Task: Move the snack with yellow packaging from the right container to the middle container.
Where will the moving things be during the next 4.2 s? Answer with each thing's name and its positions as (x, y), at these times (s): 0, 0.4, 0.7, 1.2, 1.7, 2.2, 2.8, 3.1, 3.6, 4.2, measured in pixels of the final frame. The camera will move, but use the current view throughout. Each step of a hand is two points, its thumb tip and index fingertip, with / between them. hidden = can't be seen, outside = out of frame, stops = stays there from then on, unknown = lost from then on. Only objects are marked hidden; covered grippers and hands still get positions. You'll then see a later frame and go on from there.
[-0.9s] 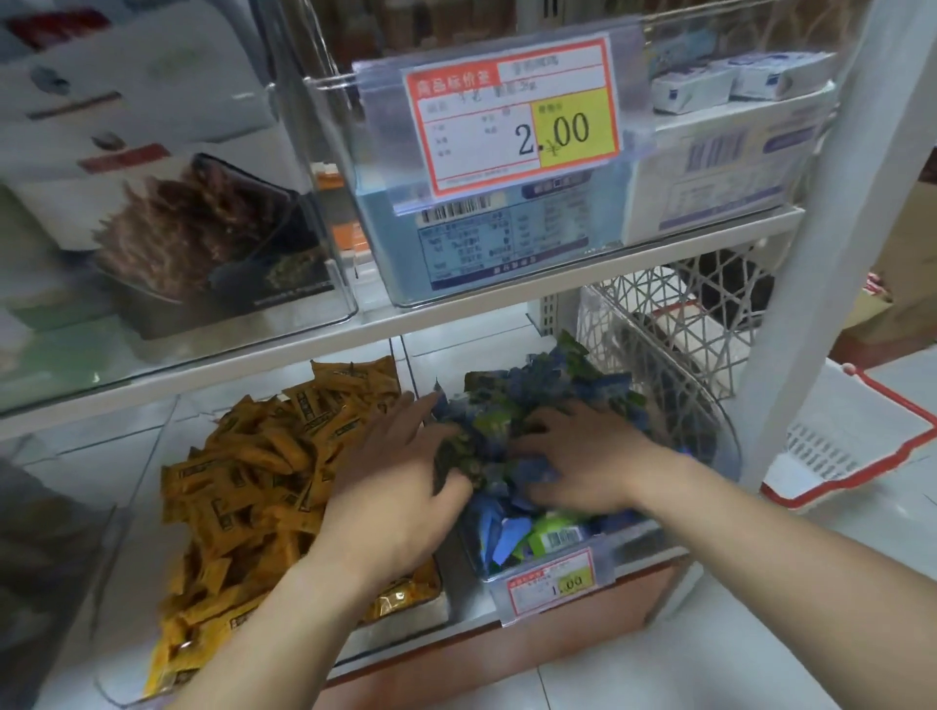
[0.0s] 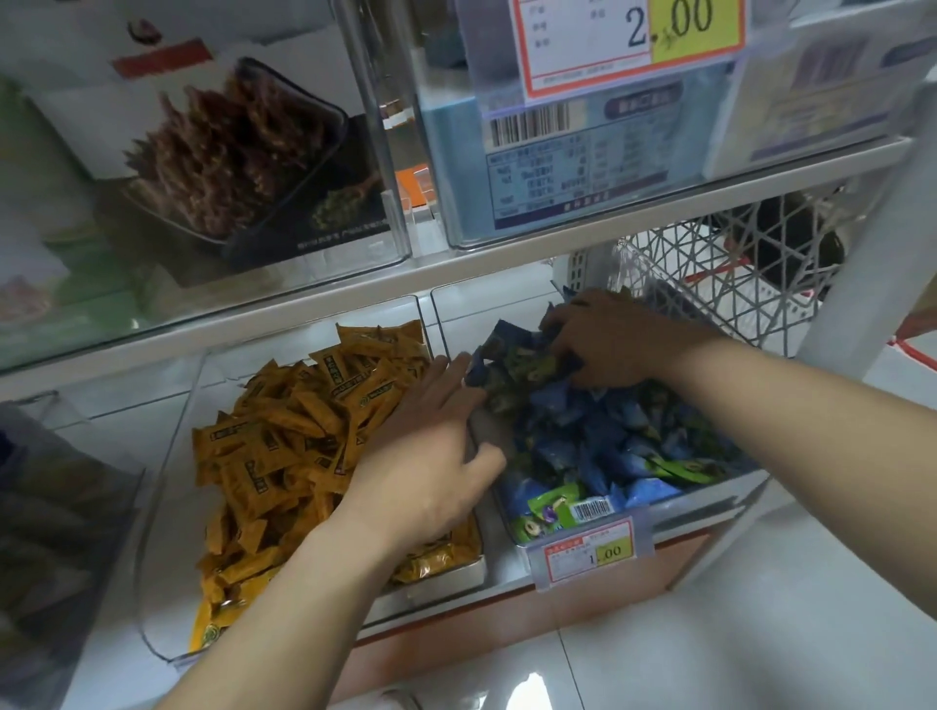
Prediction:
pile of blue and green snack packets: (586, 425) (584, 394) (584, 391) (584, 418) (584, 430) (586, 427) (576, 448) (582, 445) (598, 421) (591, 410)
left hand: (497, 440)/(503, 378) (489, 441)/(500, 380) (491, 437)/(499, 390) (499, 439)/(501, 399) (492, 442)/(497, 400) (496, 442)/(499, 384) (491, 435)/(495, 382) (498, 430)/(499, 381) (591, 389)/(500, 369) (575, 298)/(564, 316)
right hand: (568, 388)/(565, 378) (543, 542)/(503, 512) (527, 460)/(498, 423) (553, 411)/(540, 341) (493, 368)/(502, 364) (523, 456)/(526, 454) (481, 409)/(488, 359) (493, 427)/(481, 378) (596, 374)/(599, 350) (580, 318)/(561, 338)

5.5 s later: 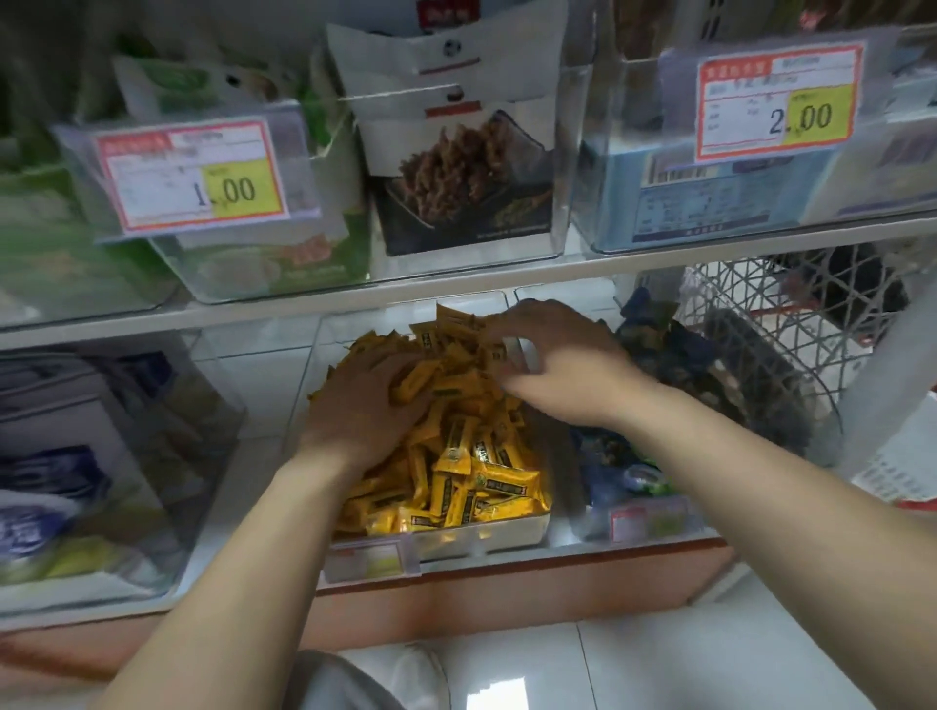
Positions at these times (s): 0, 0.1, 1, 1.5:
pile of yellow snack packets: (444, 432) (426, 438) (408, 430) (404, 437)
left hand: (430, 389)/(422, 352) (412, 405)/(404, 357) (416, 466)/(415, 422) (409, 424)/(393, 378)
right hand: (487, 363)/(473, 335) (422, 402)/(410, 344) (408, 374)/(430, 316) (443, 411)/(460, 360)

